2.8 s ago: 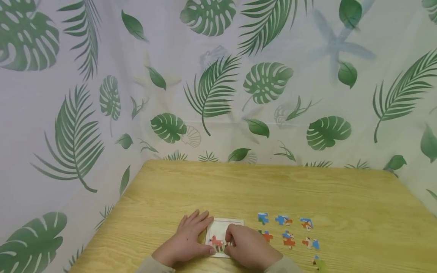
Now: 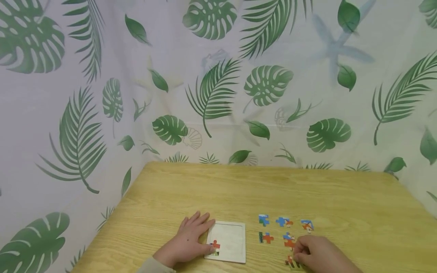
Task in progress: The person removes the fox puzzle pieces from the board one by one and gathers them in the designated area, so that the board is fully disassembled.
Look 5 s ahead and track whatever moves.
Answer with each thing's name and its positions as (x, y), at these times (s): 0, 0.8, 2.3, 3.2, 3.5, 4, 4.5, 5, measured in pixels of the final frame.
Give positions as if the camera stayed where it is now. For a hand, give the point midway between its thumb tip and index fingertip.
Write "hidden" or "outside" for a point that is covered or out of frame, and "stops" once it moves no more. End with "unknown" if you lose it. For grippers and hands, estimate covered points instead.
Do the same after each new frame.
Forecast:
orange and green corner puzzle piece: (214, 247) (214, 247) (214, 247) (214, 247) (214, 247) (215, 245) (216, 245) (223, 238)
right hand: (294, 247) (291, 242) (251, 240) (231, 234) (223, 234) (222, 237) (222, 237) (230, 223)

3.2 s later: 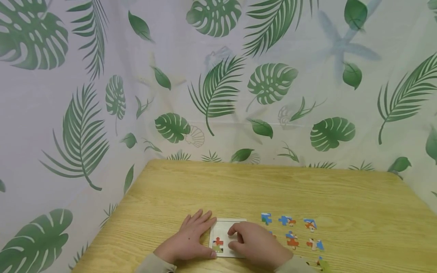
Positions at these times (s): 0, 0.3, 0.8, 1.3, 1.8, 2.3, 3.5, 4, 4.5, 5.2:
orange and green corner puzzle piece: (218, 244) (218, 244) (218, 244) (219, 244) (226, 236) (267, 249) (271, 256) (271, 256) (271, 256) hidden
right hand: (234, 232) (226, 233) (224, 235) (224, 236) (233, 222) (268, 231) (272, 237) stops

